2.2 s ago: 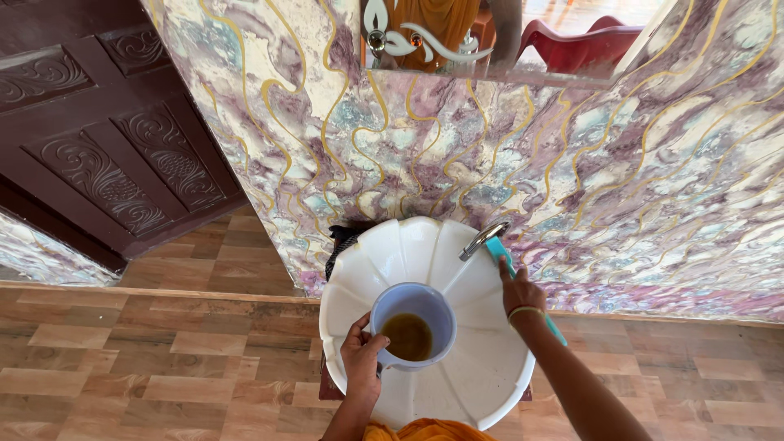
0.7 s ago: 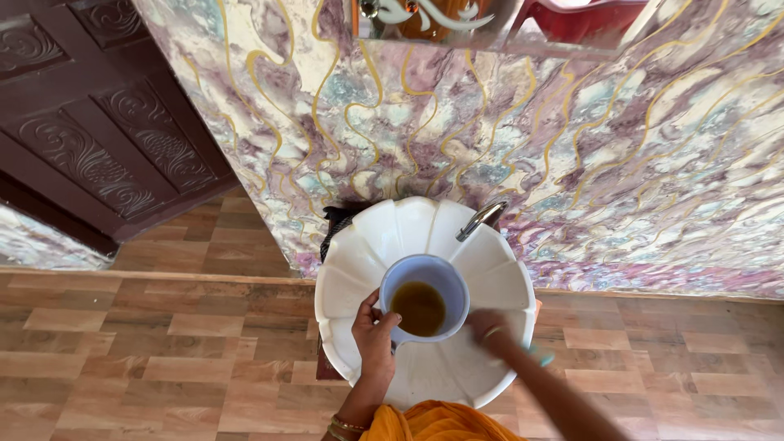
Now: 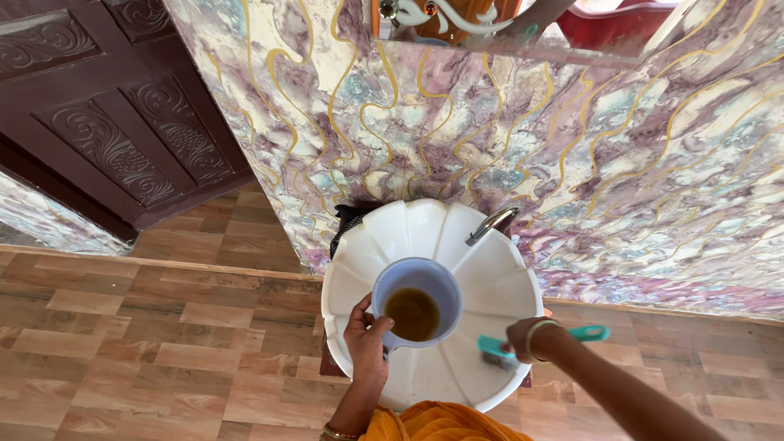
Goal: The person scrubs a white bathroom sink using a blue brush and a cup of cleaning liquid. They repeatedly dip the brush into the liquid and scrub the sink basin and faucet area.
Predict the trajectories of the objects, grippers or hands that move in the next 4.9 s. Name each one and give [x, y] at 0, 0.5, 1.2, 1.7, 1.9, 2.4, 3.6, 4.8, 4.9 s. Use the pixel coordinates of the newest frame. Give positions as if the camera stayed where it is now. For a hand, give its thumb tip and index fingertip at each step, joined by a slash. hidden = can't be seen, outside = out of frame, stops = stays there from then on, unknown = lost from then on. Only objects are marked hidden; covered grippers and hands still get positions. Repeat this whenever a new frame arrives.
light blue plastic cup: [416, 303] [411, 307] [396, 307] [392, 302] [383, 300] [374, 298] [358, 303] [383, 308] [385, 308]
turquoise scrub brush: [508, 348] [472, 354] [456, 378] [419, 376] [439, 325] [419, 333] [428, 306] [417, 270] [422, 276]
left hand: [390, 320]/[375, 295] [385, 325]/[370, 300] [370, 328]/[354, 303] [365, 324]/[348, 300] [358, 324]/[341, 300] [348, 323]/[332, 301] [331, 330]/[313, 310] [356, 331]/[342, 307] [358, 329]/[342, 306]
right hand: [513, 351]/[509, 349] [490, 357]/[462, 356] [488, 381]/[446, 376] [457, 384]/[418, 375] [448, 339]/[433, 320] [428, 343]/[414, 331] [448, 333]/[425, 306] [426, 300]/[418, 268] [429, 304]/[423, 278]

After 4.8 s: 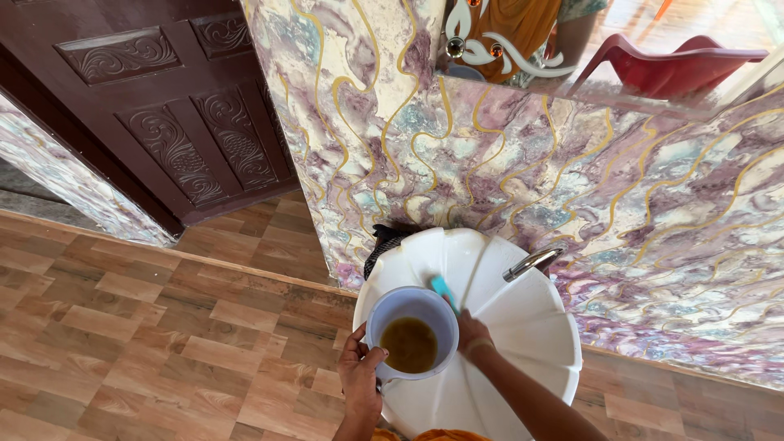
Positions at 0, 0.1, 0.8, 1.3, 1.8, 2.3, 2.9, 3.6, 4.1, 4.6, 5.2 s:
light blue plastic cup: [412, 332] [413, 332] [423, 335] [423, 333] [425, 333] [433, 338] [441, 343] [442, 345] [439, 344] [442, 343] [447, 342]
turquoise scrub brush: [446, 296] [450, 303] [457, 258] [463, 278] [459, 302] hidden hidden [526, 294] [495, 320] [509, 349] [526, 387]
left hand: [383, 353]/[371, 326] [385, 350]/[371, 325] [396, 351]/[383, 324] [396, 350]/[383, 321] [398, 348]/[384, 322] [405, 351]/[393, 323] [411, 355]/[400, 326] [411, 357]/[400, 328] [408, 356]/[398, 328] [411, 355]/[401, 326] [416, 354]/[406, 326]
right hand: [452, 328]/[448, 295] [455, 333]/[451, 305] [464, 289]/[460, 256] [473, 309]/[468, 277] [460, 335]/[470, 316] [486, 343]/[473, 316] [465, 358]/[471, 353] [530, 328]/[529, 312] [508, 345]/[510, 340] [473, 364]/[479, 365] [505, 368]/[497, 359]

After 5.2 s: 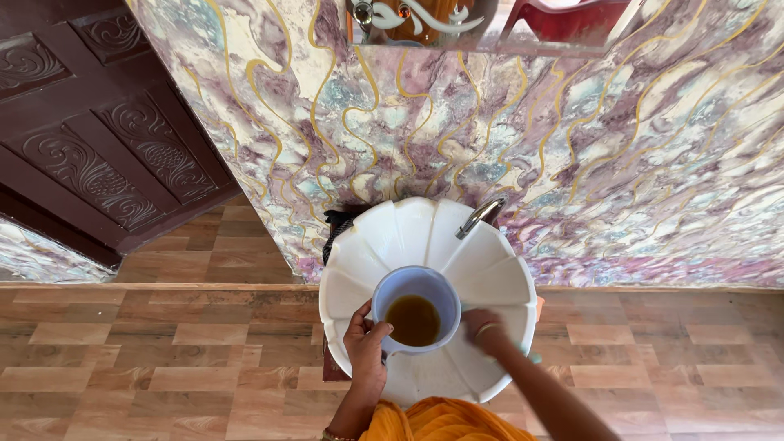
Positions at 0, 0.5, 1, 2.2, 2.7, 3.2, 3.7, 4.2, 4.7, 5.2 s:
light blue plastic cup: [415, 310] [414, 313] [410, 311] [388, 313] [382, 313] [381, 311] [366, 302] [358, 297] [361, 313] [361, 315]
turquoise scrub brush: [496, 337] [465, 303] [475, 315] [443, 321] [436, 347] [416, 360] hidden hidden hidden [407, 282]
left hand: [388, 328]/[374, 303] [388, 332]/[374, 309] [383, 329]/[369, 305] [364, 336]/[347, 314] [357, 337]/[339, 316] [355, 335]/[339, 313] [336, 331]/[319, 308] [333, 326]/[316, 305] [335, 338]/[317, 320] [335, 340]/[319, 321]
right hand: [475, 324]/[467, 318] [474, 315]/[464, 308] [482, 320]/[479, 315] [452, 333]/[452, 333] [460, 352]/[437, 349] [450, 363]/[421, 356] [411, 361]/[396, 348] [398, 335]/[391, 330] [406, 313]/[400, 300] [420, 308]/[400, 281]

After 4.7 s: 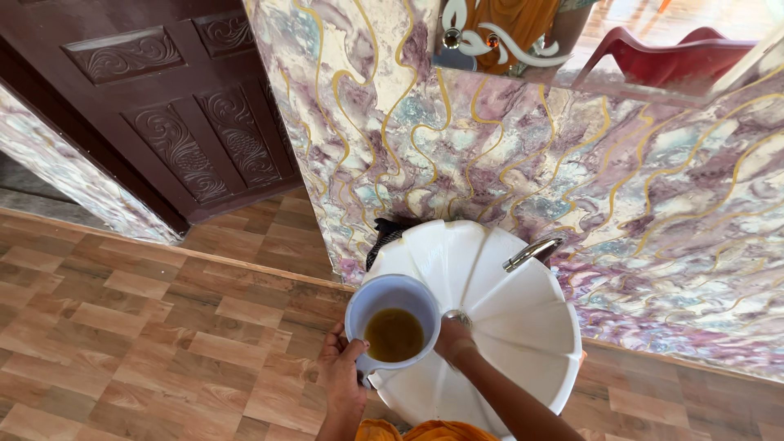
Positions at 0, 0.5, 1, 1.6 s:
turquoise scrub brush: hidden [441, 299] [423, 285] [440, 294]
right hand: [435, 330]/[431, 317] [450, 329]/[434, 297] [425, 324]/[430, 315] [437, 319]/[441, 297]

